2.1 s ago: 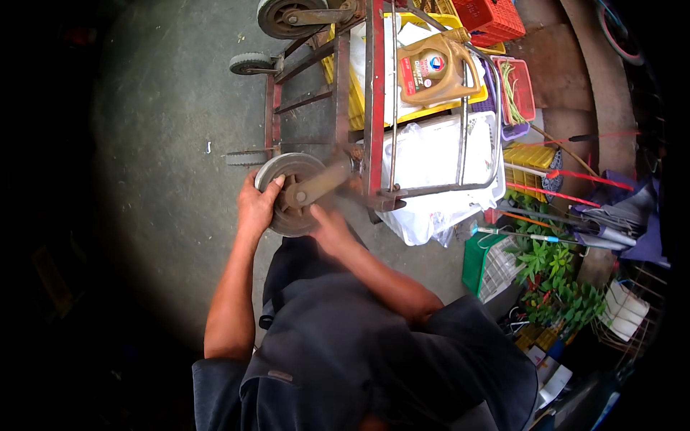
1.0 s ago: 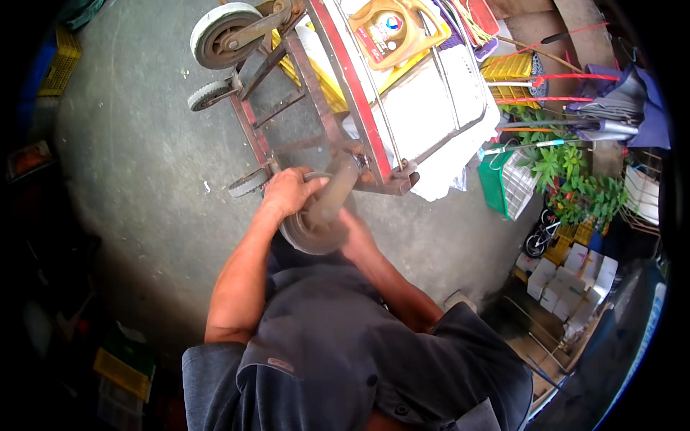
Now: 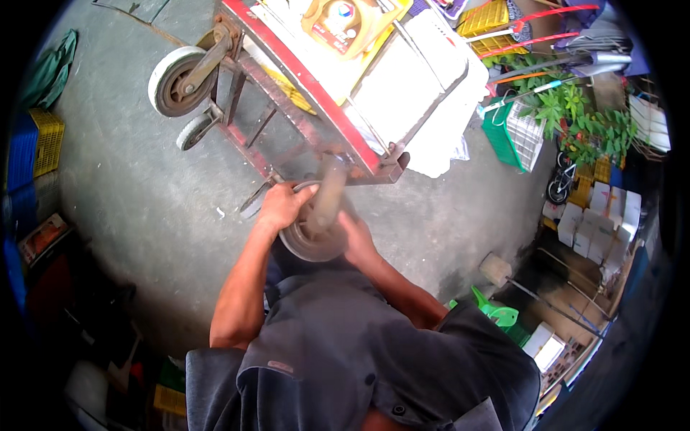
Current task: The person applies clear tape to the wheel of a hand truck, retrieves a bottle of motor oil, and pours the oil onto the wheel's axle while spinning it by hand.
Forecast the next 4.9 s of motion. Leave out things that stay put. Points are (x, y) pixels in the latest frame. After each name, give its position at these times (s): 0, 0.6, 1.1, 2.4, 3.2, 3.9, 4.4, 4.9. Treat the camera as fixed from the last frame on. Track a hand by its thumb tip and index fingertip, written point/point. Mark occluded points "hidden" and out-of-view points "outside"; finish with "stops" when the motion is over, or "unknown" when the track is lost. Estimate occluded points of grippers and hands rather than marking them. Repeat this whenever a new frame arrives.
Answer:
left hand: (316, 188)/(301, 191) (315, 188)/(302, 190) (317, 188)/(303, 188) (318, 192)/(301, 202) (319, 191)/(301, 199) (312, 193)/(307, 195) (309, 208)/(314, 201) (310, 208)/(316, 203)
right hand: (342, 213)/(331, 205) (345, 219)/(334, 215) (345, 221)/(335, 217) (341, 231)/(330, 226) (340, 228)/(330, 223) (355, 204)/(350, 202) (353, 197)/(346, 201) (358, 201)/(350, 206)

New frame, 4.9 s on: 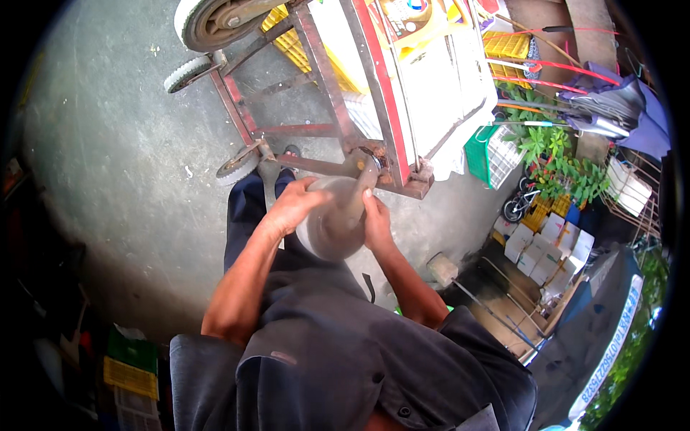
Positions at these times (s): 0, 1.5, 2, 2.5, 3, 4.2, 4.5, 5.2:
large grey swivel caster wheel: (332, 219) (338, 223) (334, 222) (329, 222) (322, 216) (312, 219) stops
left hand: (330, 197)/(329, 190) (337, 201)/(334, 194) (335, 201)/(331, 194) (328, 201)/(324, 188) (355, 192)/(329, 181) (343, 186)/(321, 183) (349, 191)/(319, 184) (345, 188)/(313, 180)
right hand: (367, 195)/(353, 197) (375, 199)/(360, 199) (371, 197)/(355, 200) (362, 199)/(348, 199) (354, 192)/(340, 193) (334, 195)/(326, 190) (337, 196)/(326, 194) (340, 195)/(327, 193)

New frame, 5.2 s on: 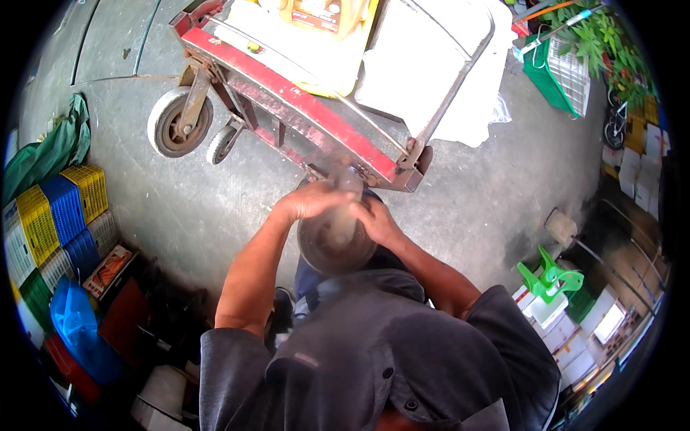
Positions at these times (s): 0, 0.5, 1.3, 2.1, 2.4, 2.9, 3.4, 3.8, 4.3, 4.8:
large grey swivel caster wheel: (336, 235) (340, 232) (353, 227) (355, 229) (358, 232) (361, 233) (356, 231) (346, 230) (340, 229) (330, 231)
left hand: (351, 198)/(336, 196) (354, 193)/(344, 195) (317, 211)/(340, 204) (326, 216)/(344, 212) (325, 214)/(343, 209) (330, 217)/(346, 210) (327, 224)/(338, 209) (333, 208)/(328, 201) (322, 193)/(316, 198) (307, 198)/(303, 206)
right hand: (352, 205)/(350, 204) (357, 200)/(357, 202) (375, 191)/(371, 194) (376, 194)/(370, 197) (382, 194)/(377, 196) (387, 196)/(381, 197) (380, 196)/(379, 196) (374, 214)/(363, 208) (366, 213)/(358, 206) (356, 218)/(349, 215)

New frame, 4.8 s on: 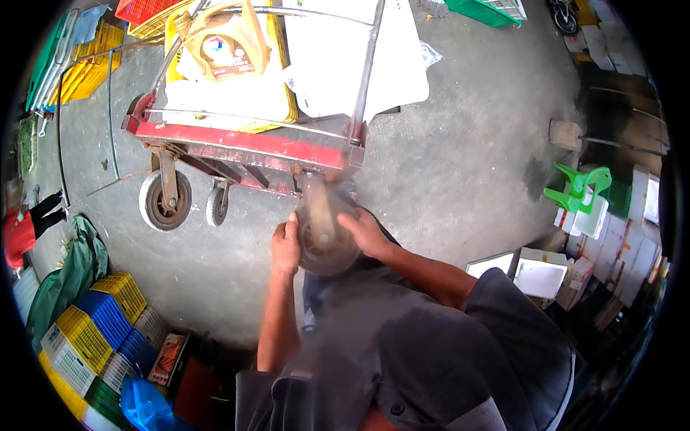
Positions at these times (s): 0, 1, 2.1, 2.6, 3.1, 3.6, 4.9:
large grey swivel caster wheel: (327, 236) (325, 233) (324, 238) (322, 236) (313, 248) (309, 250) (322, 239)
left hand: (291, 215)/(296, 225) (293, 208)/(295, 214) (299, 209)/(299, 218) (305, 207)/(307, 210) (307, 207)/(308, 209) (315, 208)/(313, 215) (159, 208)/(143, 219)
right hand: (342, 213)/(338, 214) (342, 211)/(340, 215) (347, 213)/(341, 211) (354, 211)/(349, 210) (360, 212)/(356, 211) (367, 202)/(360, 203) (373, 200)/(363, 200)

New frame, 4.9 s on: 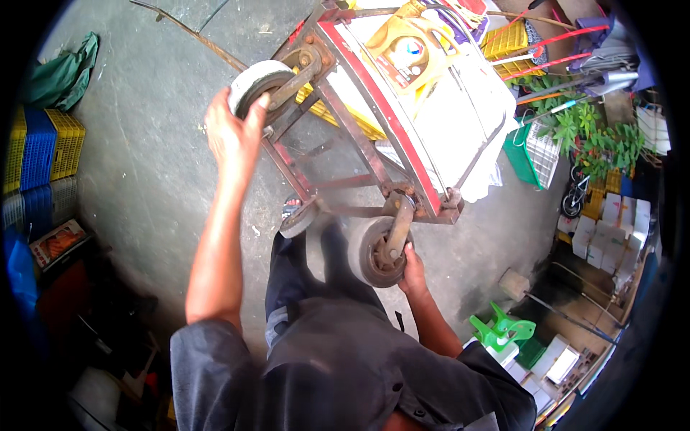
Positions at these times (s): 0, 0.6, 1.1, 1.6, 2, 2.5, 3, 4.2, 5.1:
large grey swivel caster wheel: (263, 93) (261, 100) (254, 100) (254, 107) (252, 108) (268, 97) (261, 97) stops
gold motor oil bottle: (410, 52) (410, 52) (410, 52) (410, 52) (403, 54) (479, 75) (475, 97) (409, 38) (391, 29)
small gold bottle cap: (414, 5) (414, 5) (414, 5) (414, 5) (400, 10) (435, 14) (383, 54) (232, 185) (233, 208)
left hand: (268, 101)/(225, 91) (281, 74)/(251, 76) (249, 85)/(230, 82) (275, 76)/(244, 73) (273, 78)/(241, 75) (299, 62)/(268, 47) (384, 76)/(395, 38) (230, 169)/(236, 172) (235, 194)/(241, 198)
right hand: (410, 245)/(394, 240) (408, 247)/(393, 243) (444, 242)/(445, 238) (450, 71)/(455, 73) (435, 57)/(435, 57) (511, 89)/(515, 92) (500, 119)/(508, 113) (422, 43)/(431, 34) (409, 33)/(417, 22)

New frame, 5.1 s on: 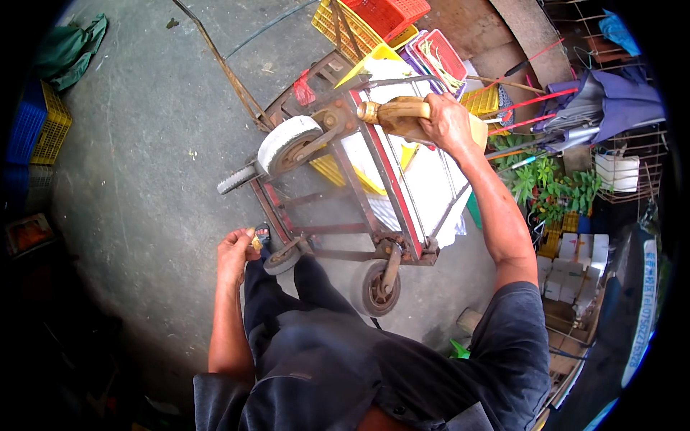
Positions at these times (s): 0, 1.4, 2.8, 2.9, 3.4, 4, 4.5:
gold motor oil bottle: (420, 120) (421, 118) (460, 178) (469, 183) (473, 163) (414, 141) (421, 140)
small gold bottle cap: (256, 242) (257, 243) (405, 127) (413, 130) (465, 106) (450, 127) (453, 122)
left hand: (250, 229)/(251, 233) (254, 231)/(255, 234) (419, 138)/(401, 114) (426, 148)/(412, 122) (413, 91)/(390, 51) (287, 146)/(267, 123) (292, 127)/(279, 125)
right hand: (423, 116)/(431, 109) (414, 111)/(422, 103) (476, 193)/(484, 197) (478, 199)/(487, 201) (486, 176)/(489, 177) (431, 169)/(433, 176) (434, 251)/(441, 246)

